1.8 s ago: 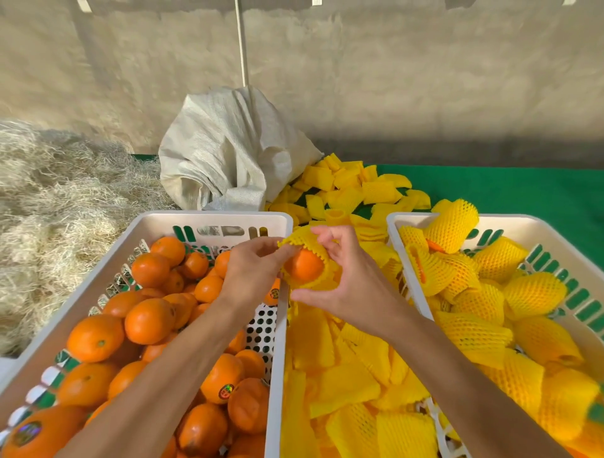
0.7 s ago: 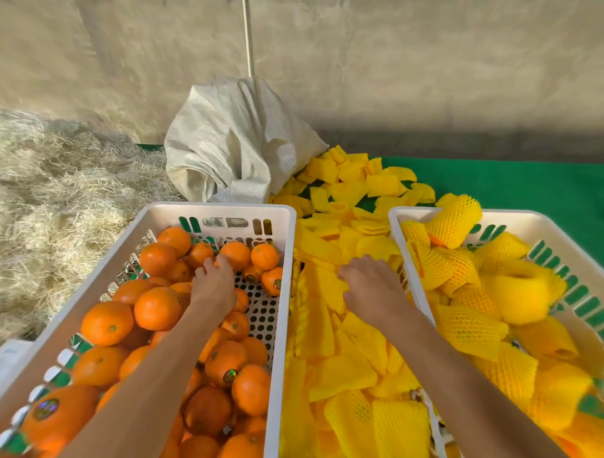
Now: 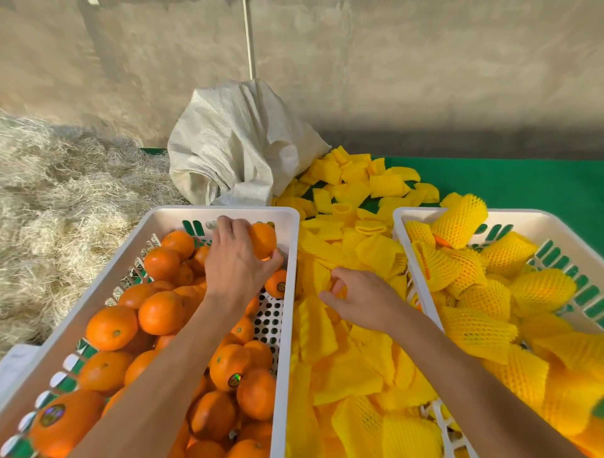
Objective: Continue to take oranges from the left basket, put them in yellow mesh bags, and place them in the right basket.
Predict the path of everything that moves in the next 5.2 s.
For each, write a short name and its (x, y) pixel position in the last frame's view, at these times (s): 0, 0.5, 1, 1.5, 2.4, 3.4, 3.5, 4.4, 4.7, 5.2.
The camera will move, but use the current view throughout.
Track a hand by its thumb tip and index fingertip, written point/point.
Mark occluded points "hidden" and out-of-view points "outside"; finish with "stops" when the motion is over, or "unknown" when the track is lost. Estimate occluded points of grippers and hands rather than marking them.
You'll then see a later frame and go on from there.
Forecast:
orange: (261, 240) (299, 242) (305, 245) (305, 244) (324, 249) (309, 245) (307, 245) (307, 254) (306, 245) (303, 244)
yellow mesh sleeve: hidden (328, 286) (322, 290) (326, 283) (321, 278) (330, 258) (331, 257) (314, 235) stops
left hand: (278, 250)/(246, 230) (313, 241)/(291, 237) (319, 249)/(295, 236) (316, 247)/(296, 236) (335, 255)/(314, 233) (324, 262)/(301, 234) (321, 265)/(302, 234) (329, 271)/(305, 229) (332, 265)/(307, 219) (322, 245)/(290, 232)
right hand: (319, 291)/(328, 287) (323, 286)/(324, 274) (326, 290)/(314, 271) (327, 273)/(319, 263) (309, 283)/(339, 215) (317, 261)/(325, 225) (329, 251)/(331, 224) (322, 251)/(322, 218) (327, 242)/(323, 225) (337, 238)/(334, 231)

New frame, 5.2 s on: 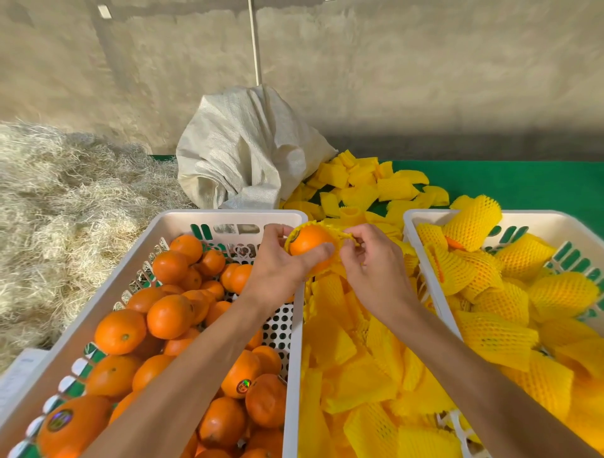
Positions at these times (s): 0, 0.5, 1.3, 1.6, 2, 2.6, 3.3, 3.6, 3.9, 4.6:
orange: (312, 246) (310, 249) (333, 259) (338, 260) (314, 250) (399, 218) (480, 249) stops
yellow mesh sleeve: (327, 234) (316, 234) (335, 246) (342, 244) (316, 239) (399, 214) (476, 244) stops
orange: (243, 279) (243, 279) (243, 279) (243, 279) (243, 279) (243, 279) (243, 279) (253, 283) (272, 247) (337, 229)
yellow mesh sleeve: hidden hidden hidden hidden hidden hidden hidden hidden (366, 274) (355, 234)
left hand: (332, 247)/(299, 234) (330, 249)/(310, 217) (348, 273)/(333, 231) (351, 269)/(331, 231) (332, 249)/(311, 234) (310, 254)/(306, 224) (255, 290)/(244, 258) (264, 296)/(247, 260) (287, 255)/(264, 226) (332, 223)/(324, 220)
right hand: (347, 240)/(344, 233) (330, 253)/(336, 241) (355, 251)/(345, 235) (364, 246)/(362, 226) (340, 250)/(334, 231) (369, 229)/(430, 182) (371, 253)/(376, 238) (358, 294)/(359, 269) (362, 292)/(360, 257) (366, 230)/(365, 233)

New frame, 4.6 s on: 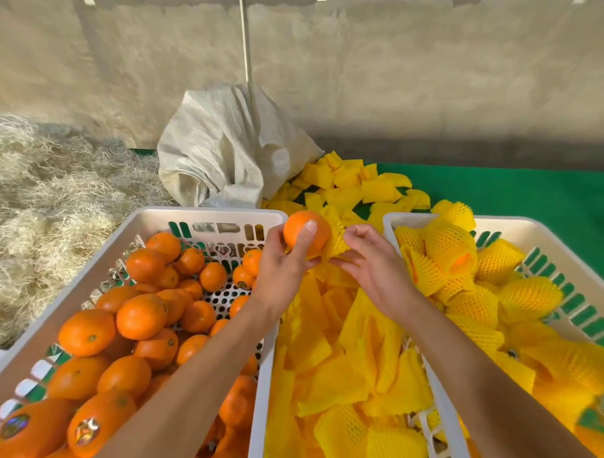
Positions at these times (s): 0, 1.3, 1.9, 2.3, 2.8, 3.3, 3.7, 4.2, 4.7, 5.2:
orange: (307, 232) (306, 236) (332, 257) (324, 276) (325, 284) (322, 268) (318, 257) (329, 257) (335, 247) (333, 257)
yellow mesh sleeve: (333, 236) (324, 282) (317, 296) (312, 312) (312, 319) (319, 300) (324, 262) (332, 260) stops
left hand: (310, 225)/(303, 222) (313, 230)/(303, 213) (328, 237)/(332, 256) (338, 268)/(322, 261) (337, 264)/(328, 267) (344, 271)/(307, 255) (325, 259)/(298, 220) (313, 240)/(305, 230) (301, 239)/(308, 249) (310, 239)/(322, 233)
right hand: (344, 232)/(343, 235) (331, 287)/(350, 294) (314, 300)/(326, 236) (311, 303)/(320, 258) (319, 312)/(317, 251) (315, 296)/(329, 252) (311, 283)/(325, 228) (320, 249)/(346, 225) (333, 236)/(365, 221) (350, 228)/(340, 238)

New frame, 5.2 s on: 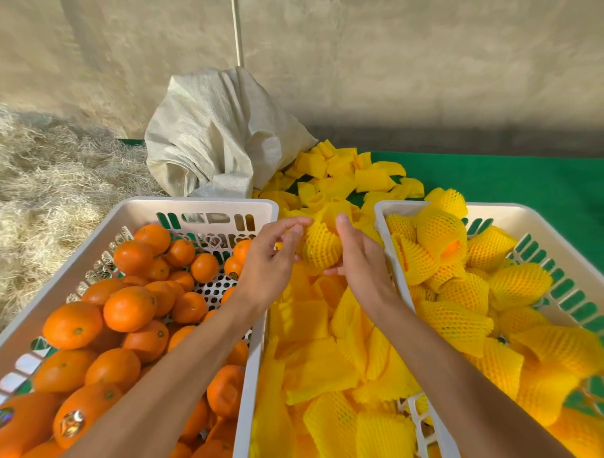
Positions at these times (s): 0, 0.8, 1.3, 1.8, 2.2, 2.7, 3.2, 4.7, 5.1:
orange: (321, 246) (441, 272) (443, 309) stops
yellow mesh sleeve: (321, 245) (442, 272) (442, 314) stops
orange: hidden hidden hidden hidden hidden hidden hidden (209, 312) (224, 180)
yellow mesh sleeve: hidden hidden hidden (363, 297) (359, 299) (322, 308) (322, 273) (284, 290) (269, 300)
left hand: (297, 227)/(311, 221) (310, 244)/(314, 236) (274, 306)/(284, 295) (271, 313)/(282, 304) (267, 308)/(278, 306) (336, 355)/(306, 270) (344, 301)/(334, 266) (238, 287)/(200, 310) (210, 144)/(274, 195)
right hand: (338, 215)/(330, 226) (412, 275)/(456, 248) (328, 323)/(343, 298) (344, 319)/(341, 312) (339, 328)/(332, 318) (341, 289)/(346, 275) (318, 259)/(322, 273) (299, 275)/(313, 262) (287, 288)/(293, 264)

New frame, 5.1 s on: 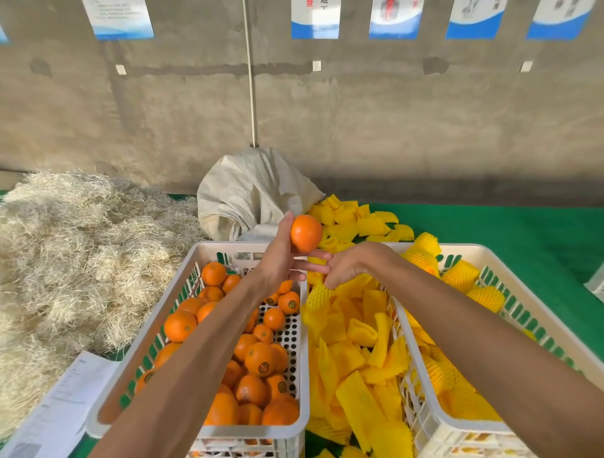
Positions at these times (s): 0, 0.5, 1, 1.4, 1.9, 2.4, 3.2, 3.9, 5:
orange: (306, 233) (318, 240) (321, 240) (319, 260) (322, 270) (326, 264) (375, 238) (494, 306) (494, 306)
yellow mesh sleeve: (317, 300) (317, 292) (318, 287) (315, 291) (326, 284) (326, 265) (375, 238) (494, 306) (494, 306)
yellow mesh sleeve: hidden hidden hidden hidden hidden hidden hidden (365, 272) (342, 266)
left hand: (289, 214)/(318, 239) (298, 220)/(330, 239) (312, 219)/(324, 240) (330, 257)/(314, 250) (326, 283)/(330, 259) (329, 278)/(334, 250) (349, 231)/(350, 227) (323, 249)/(329, 256) (353, 277)/(336, 267)
right hand: (328, 292)/(326, 282) (334, 283)/(336, 278) (327, 283)/(336, 284) (329, 281)/(328, 279) (335, 270)/(336, 272) (336, 250)/(340, 246) (362, 247)/(378, 224) (371, 276)/(370, 265) (350, 258)/(347, 259)

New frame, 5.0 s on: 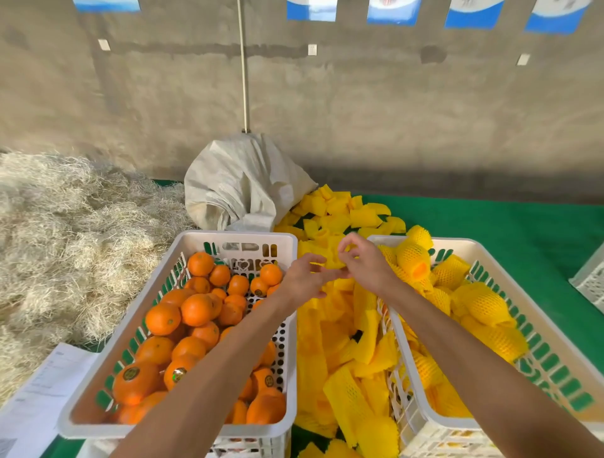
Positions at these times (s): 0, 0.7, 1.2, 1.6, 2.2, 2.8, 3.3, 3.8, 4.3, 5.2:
orange: (197, 310) (197, 310) (197, 310) (197, 310) (197, 304) (292, 220) (300, 218) (307, 238) (313, 260) (319, 230)
yellow mesh sleeve: (333, 260) (339, 272) (329, 282) (320, 292) (317, 293) (307, 281) (295, 284) (301, 278) (312, 279) (319, 229)
left hand: (344, 271)/(327, 260) (335, 260)/(335, 270) (313, 256)/(318, 265) (229, 295)/(221, 283) (219, 304)/(222, 297) (296, 206)/(301, 218) (287, 198)/(319, 234) (323, 228)/(310, 233) (321, 270)/(328, 252) (316, 216)/(323, 223)
right hand: (341, 252)/(339, 252) (343, 258)/(346, 269) (334, 280)/(353, 284) (323, 275)/(342, 273) (324, 276)/(342, 277) (314, 260)/(330, 263) (312, 265)/(319, 260) (312, 265)/(312, 269) (332, 268)/(332, 272) (314, 229)/(323, 210)

